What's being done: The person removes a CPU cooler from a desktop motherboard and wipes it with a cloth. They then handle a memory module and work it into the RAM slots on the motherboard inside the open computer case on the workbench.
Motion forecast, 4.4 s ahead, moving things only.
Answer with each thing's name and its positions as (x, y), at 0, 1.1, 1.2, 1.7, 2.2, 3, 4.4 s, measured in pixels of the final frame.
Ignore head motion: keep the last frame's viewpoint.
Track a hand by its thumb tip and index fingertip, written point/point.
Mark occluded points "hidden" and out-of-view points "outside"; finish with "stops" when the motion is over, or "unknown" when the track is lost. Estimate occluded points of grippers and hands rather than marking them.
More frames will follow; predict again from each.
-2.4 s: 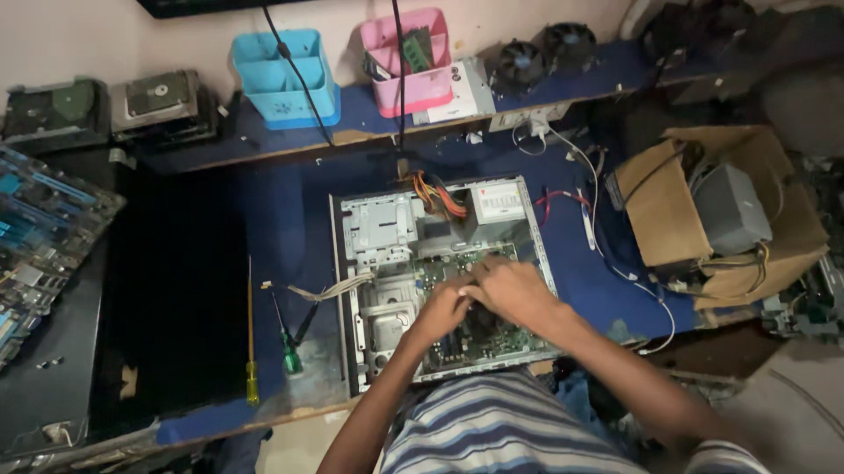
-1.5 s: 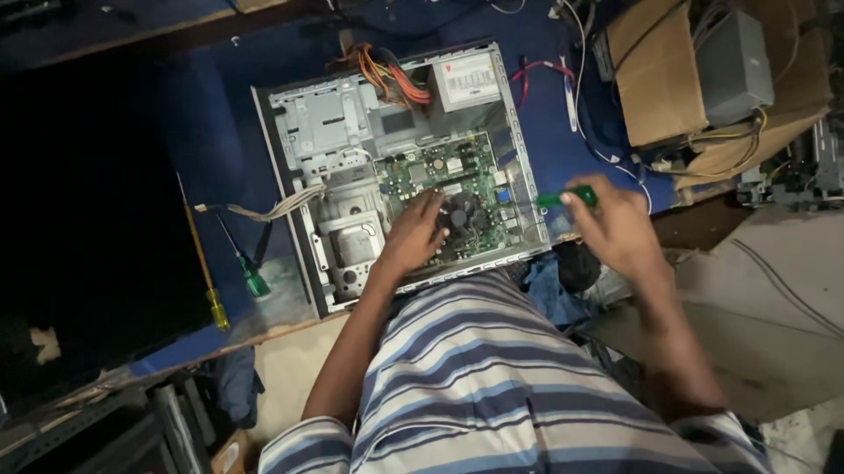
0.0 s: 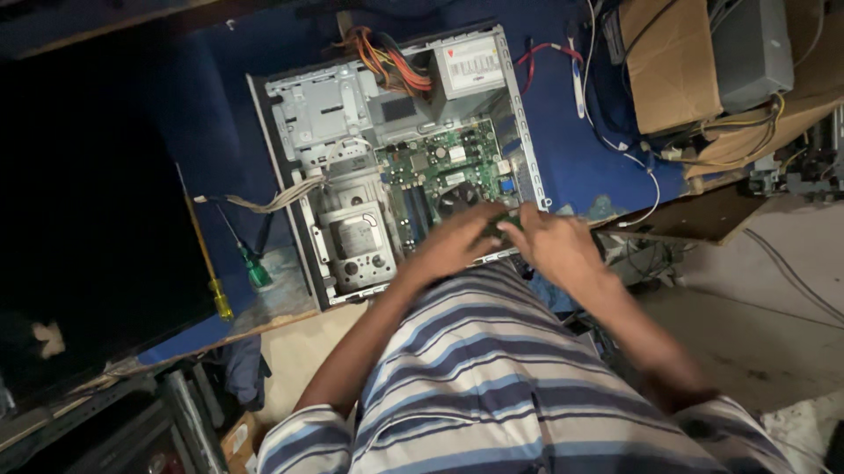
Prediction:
green-handled screwdriver: (508, 221) (498, 207) (500, 195) (502, 199) (503, 203) hidden (501, 207)
left hand: (494, 244)/(500, 214) (494, 214)/(505, 196) stops
right hand: (506, 228)/(530, 223) (508, 216)/(511, 197) (496, 204)/(517, 191) (520, 220)/(502, 200) (507, 213)/(515, 195) (517, 225)/(496, 198) (524, 224)/(501, 194)

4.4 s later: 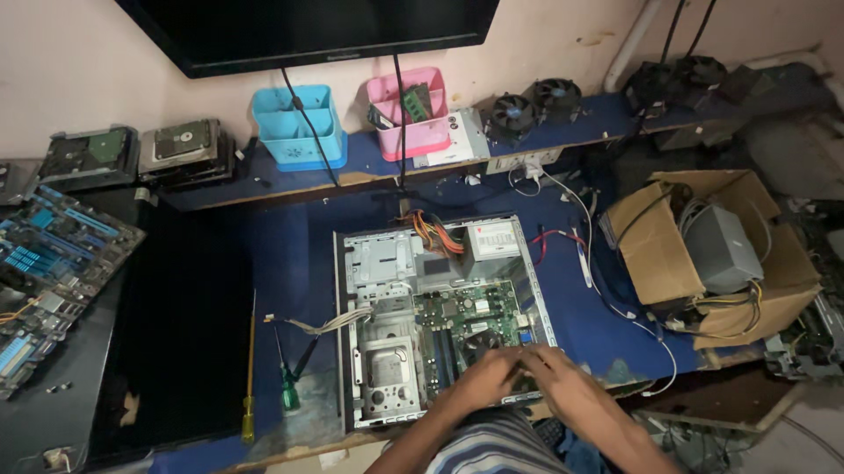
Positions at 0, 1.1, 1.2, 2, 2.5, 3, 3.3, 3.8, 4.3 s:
right hand: (546, 386)/(523, 353) (526, 360)/(547, 357) (528, 375)/(533, 353) (541, 376)/(526, 354) (527, 376)/(535, 357) (523, 367)/(543, 362) (548, 387)/(529, 363) (531, 376)/(528, 358) (526, 358)/(545, 353)

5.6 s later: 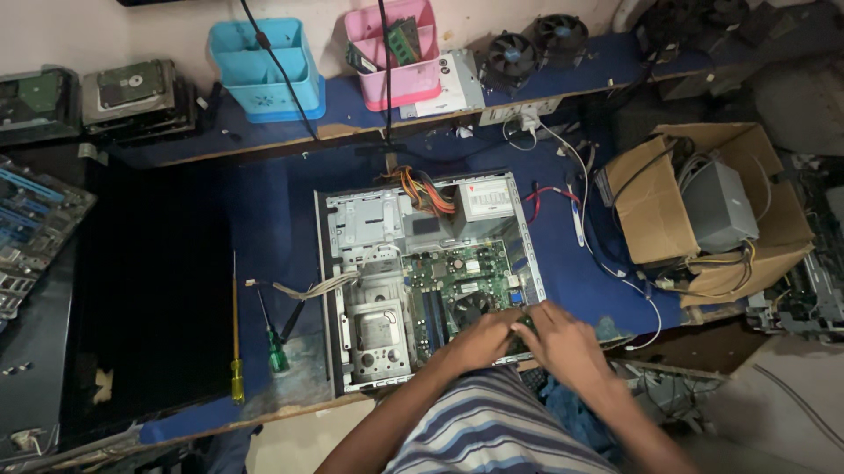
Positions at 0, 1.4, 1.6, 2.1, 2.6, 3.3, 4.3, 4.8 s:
right hand: (520, 327)/(533, 316) (525, 340)/(531, 324) (533, 342)/(522, 325) (520, 336)/(532, 323) (524, 336)/(536, 323) (525, 332)/(528, 319) (501, 463)/(487, 406) unknown

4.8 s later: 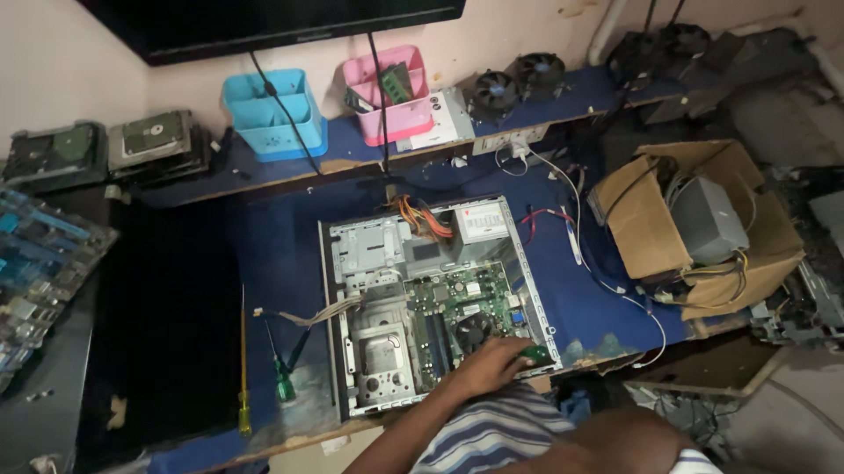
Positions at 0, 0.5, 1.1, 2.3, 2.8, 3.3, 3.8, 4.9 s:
green-handled screwdriver: (531, 353) (535, 351) (529, 356) (523, 347) (525, 347) (525, 345) (526, 346) (549, 323)
left hand: (529, 362)/(536, 345) (530, 361)/(536, 344) (527, 364)/(538, 350) (524, 358)/(523, 343) (521, 356)/(530, 344) (521, 354)/(527, 338) (523, 353)/(527, 342) (475, 342)/(473, 325)

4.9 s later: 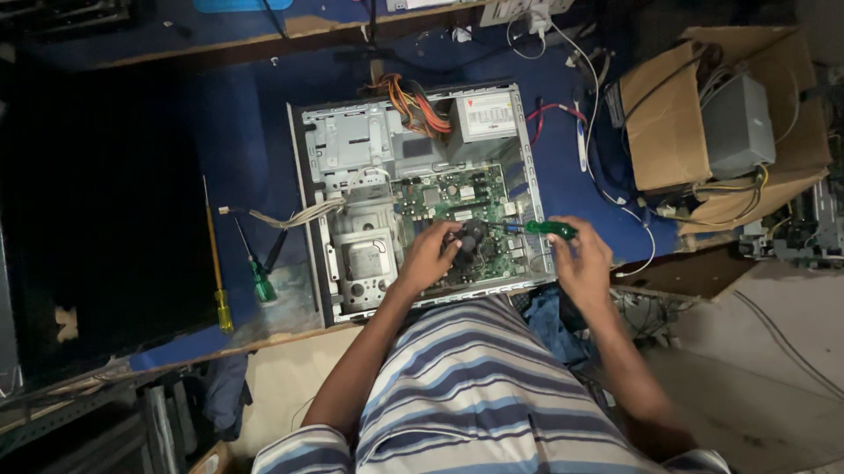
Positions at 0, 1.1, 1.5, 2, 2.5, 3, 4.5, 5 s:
green-handled screwdriver: (541, 228) (505, 204) (497, 205) (499, 198) (505, 198) (496, 201) (499, 201) (506, 198)
left hand: (461, 242)/(459, 224) (495, 222)/(493, 201) (501, 207)/(504, 187) (497, 204)/(499, 195) (498, 208)/(503, 198) (500, 208)/(508, 188) (503, 208)/(504, 193) (495, 209)/(502, 198)
right hand: (550, 230)/(557, 214) (501, 205)/(523, 201) (507, 213)/(505, 192) (495, 200)/(507, 188) (498, 201)/(517, 191) (507, 209)/(501, 192) (513, 206)/(502, 188) (499, 202)/(518, 194)

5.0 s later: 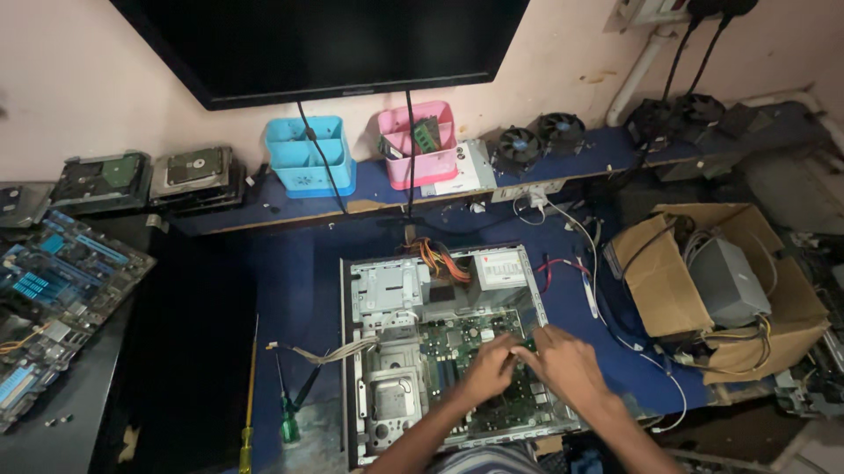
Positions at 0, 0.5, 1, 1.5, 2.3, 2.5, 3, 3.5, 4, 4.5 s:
right hand: (519, 350)/(538, 343) (537, 357)/(520, 336) (530, 353)/(536, 334) (537, 354)/(535, 343) (533, 351)/(528, 338) (528, 346)/(540, 337) (540, 356)/(521, 335) (530, 349)/(540, 336) (539, 352)/(530, 336) (530, 359)/(522, 332)

